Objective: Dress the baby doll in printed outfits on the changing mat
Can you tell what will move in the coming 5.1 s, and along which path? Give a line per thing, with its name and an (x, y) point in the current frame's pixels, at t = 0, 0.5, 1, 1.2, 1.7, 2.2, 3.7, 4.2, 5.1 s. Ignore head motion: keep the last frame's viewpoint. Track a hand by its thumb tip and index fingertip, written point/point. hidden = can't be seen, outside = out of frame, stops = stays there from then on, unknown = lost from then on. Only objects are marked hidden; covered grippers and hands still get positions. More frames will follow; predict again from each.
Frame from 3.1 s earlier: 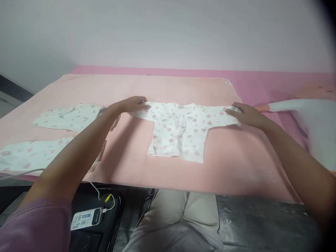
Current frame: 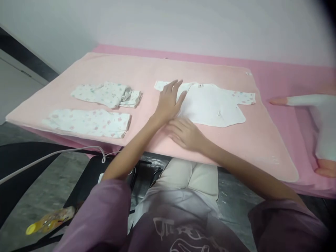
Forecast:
black smartphone: hidden hidden (108, 194) (117, 189) (163, 167) (166, 166) stops
right hand: (171, 136)/(166, 131) (192, 207)/(196, 215) (189, 200)/(190, 209) (184, 196)/(185, 206) (170, 165)/(169, 154) (172, 164)/(171, 153) stops

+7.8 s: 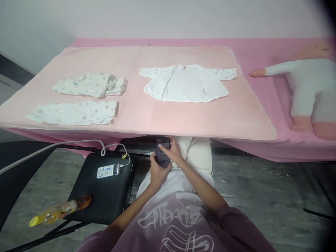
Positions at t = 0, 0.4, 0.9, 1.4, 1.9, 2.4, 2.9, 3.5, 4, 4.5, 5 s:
right hand: (159, 145)/(165, 138) (164, 141)/(165, 138) (166, 143)/(165, 138) (164, 148)/(166, 137) (164, 147)/(166, 137) (163, 151)/(166, 137) (163, 155)/(166, 137) (166, 146)/(166, 137) (169, 145)/(166, 136) (170, 147)/(166, 136) (167, 145)/(166, 137)

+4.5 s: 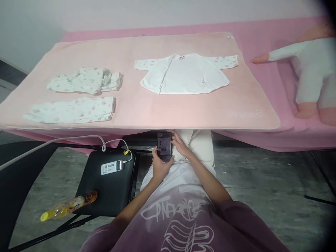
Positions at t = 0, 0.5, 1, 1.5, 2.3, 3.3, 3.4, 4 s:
right hand: (170, 141)/(166, 131) (168, 139)/(166, 131) (166, 144)/(166, 131) (168, 139)/(166, 131) (164, 149)/(167, 131) (160, 139)/(167, 132) (162, 138)/(168, 132) (166, 140)/(168, 132)

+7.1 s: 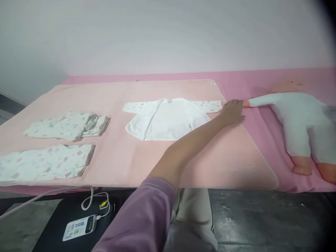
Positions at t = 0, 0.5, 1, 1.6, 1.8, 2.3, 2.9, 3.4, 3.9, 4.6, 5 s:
white printed baby shirt: (170, 119) (170, 119) (170, 119) (170, 119) (170, 119) (156, 124) (153, 125) (154, 125) (188, 124) (181, 128) (185, 131)
baby doll: (304, 118) (280, 114) (201, 110) (178, 118) (177, 120) (179, 120) (177, 121) (179, 119) (167, 115) (164, 116) (165, 120)
left hand: (244, 116)/(244, 106) (251, 103)/(248, 102) (161, 99)/(159, 96) (148, 112)/(144, 102) (151, 112)/(143, 101) (156, 117)/(143, 100) (141, 105)/(141, 109) (148, 108)/(144, 106) (150, 98)/(154, 100) (155, 98)/(153, 94) (193, 106)/(196, 103)

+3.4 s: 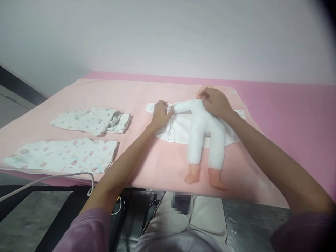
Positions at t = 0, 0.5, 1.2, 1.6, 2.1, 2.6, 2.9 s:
white printed baby shirt: (180, 127) (214, 130) (205, 134) (206, 136) (205, 131) (211, 126) (209, 126)
baby doll: (206, 124) (192, 119) (188, 120) (187, 123) (186, 124) (187, 124) (190, 123)
left hand: (172, 109)/(168, 107) (176, 100)/(178, 102) (181, 100)/(177, 96) (220, 113)/(220, 110) (217, 106)/(209, 107) (216, 109)/(212, 109) (205, 97)/(212, 97)
right hand: (201, 101)/(199, 97) (209, 107)/(208, 103) (206, 124)/(208, 122) (206, 125)/(208, 126) (212, 114)/(213, 119) (225, 111)/(230, 115) (208, 110)/(214, 117)

